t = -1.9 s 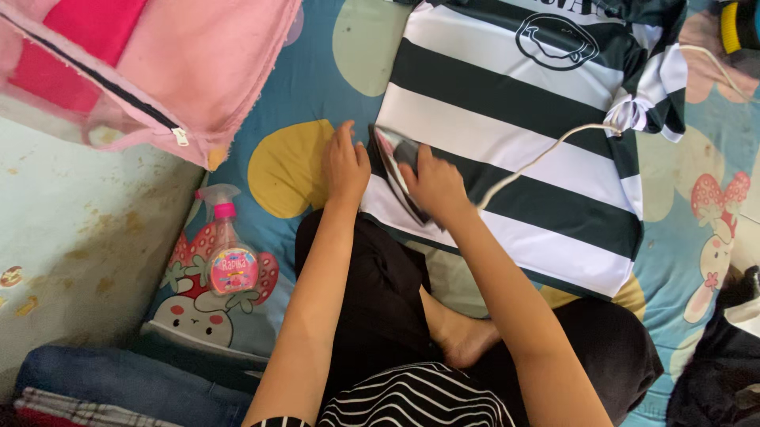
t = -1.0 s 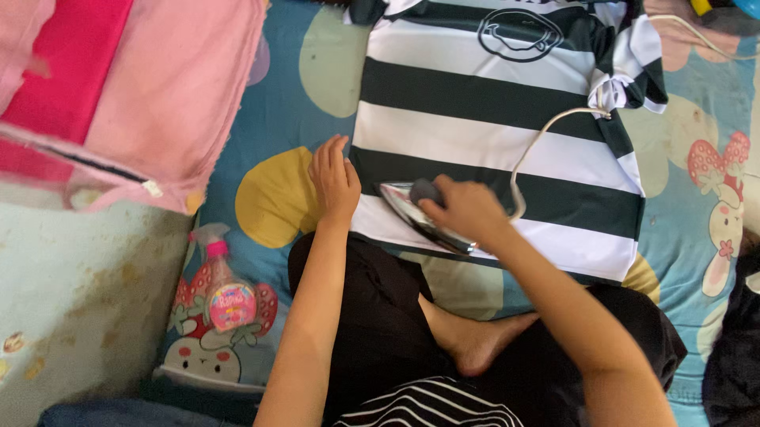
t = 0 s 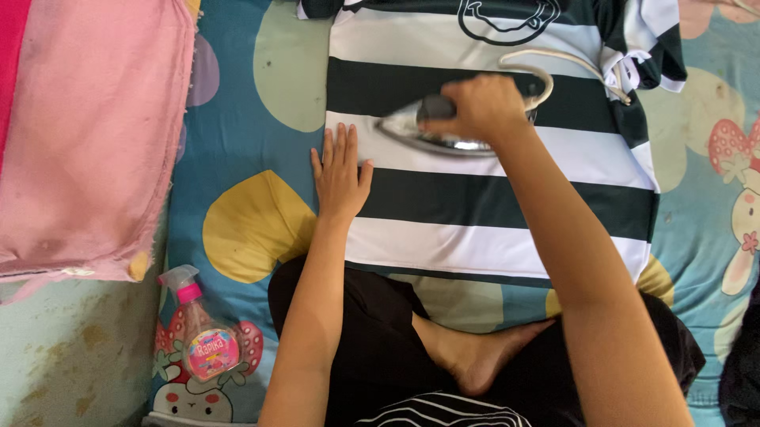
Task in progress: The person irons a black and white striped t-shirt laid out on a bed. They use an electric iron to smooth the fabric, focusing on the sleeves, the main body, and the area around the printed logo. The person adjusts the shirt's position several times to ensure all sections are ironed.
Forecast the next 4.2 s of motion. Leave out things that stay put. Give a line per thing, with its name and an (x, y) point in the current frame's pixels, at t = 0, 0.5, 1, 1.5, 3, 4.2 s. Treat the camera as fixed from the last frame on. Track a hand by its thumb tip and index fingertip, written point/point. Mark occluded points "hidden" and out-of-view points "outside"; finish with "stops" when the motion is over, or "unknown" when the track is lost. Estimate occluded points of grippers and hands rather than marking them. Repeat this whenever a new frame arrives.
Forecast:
gray electric iron: (444, 127) (437, 159) (439, 177) (438, 190) (538, 177) (549, 233)
left hand: (368, 162)/(351, 125) (362, 161)/(352, 129) (361, 161)/(354, 132) (372, 169)/(365, 137) (440, 183)/(433, 152) (441, 179)/(433, 150)
right hand: (423, 131)/(454, 107) (420, 170)/(449, 151) (416, 191)/(443, 172) (440, 185)/(458, 182) (543, 160)/(555, 152) (534, 244)/(550, 230)

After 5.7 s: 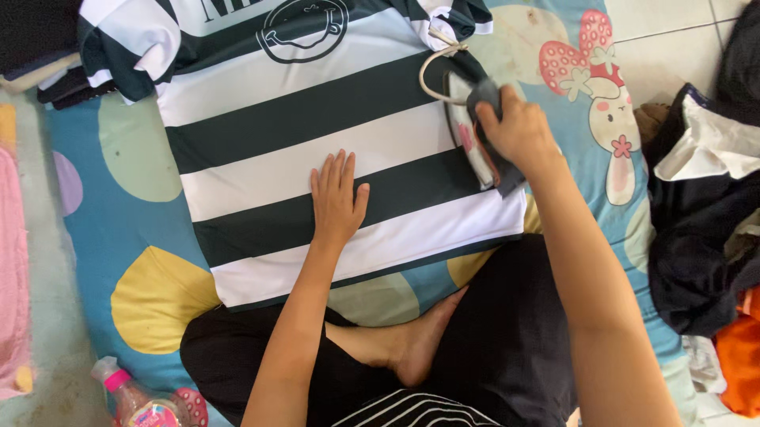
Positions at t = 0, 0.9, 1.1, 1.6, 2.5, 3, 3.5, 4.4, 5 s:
gray electric iron: (477, 133) (489, 153) (443, 131) (465, 181) (499, 187) (498, 195) (510, 180) (440, 213) (388, 223)
left hand: (365, 185)/(351, 156) (366, 190)/(352, 163) (359, 190)/(342, 162) (358, 194)/(345, 169) (387, 222)/(375, 191) (390, 225)/(375, 192) (390, 225)/(375, 192) (357, 228)/(345, 198) (311, 239)/(289, 204)
right hand: (482, 108)/(504, 104) (491, 161)/(508, 134) (433, 144)/(452, 113) (459, 209)/(467, 179) (481, 194)/(510, 181) (485, 208)/(515, 195) (492, 177)/(525, 166) (420, 219)/(451, 200) (379, 244)/(397, 215)

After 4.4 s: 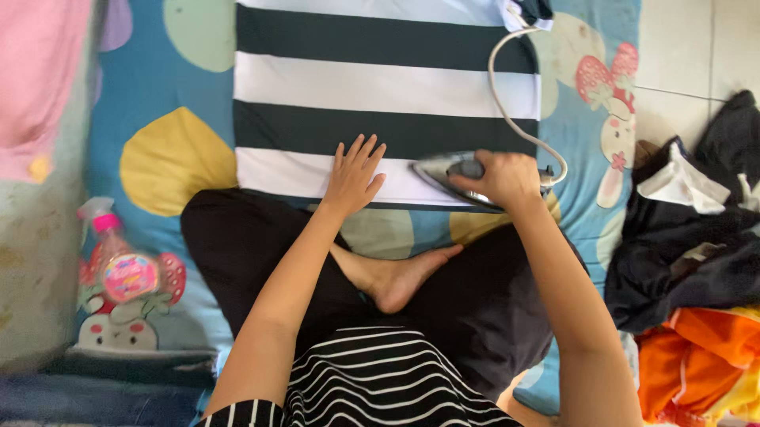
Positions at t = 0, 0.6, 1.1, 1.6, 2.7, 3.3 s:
gray electric iron: (470, 178) (421, 174) (367, 142) (367, 185) (284, 119) (255, 113)
left hand: (383, 176)/(382, 145) (331, 177)/(323, 136) (291, 177)/(274, 131) (251, 158)/(236, 126) (239, 164)/(239, 136) (241, 159)/(235, 141)
right hand: (452, 178)/(481, 170) (407, 191)/(430, 171) (357, 131)/(382, 122) (360, 175)/(382, 161) (273, 101)/(291, 91) (243, 97)/(263, 89)

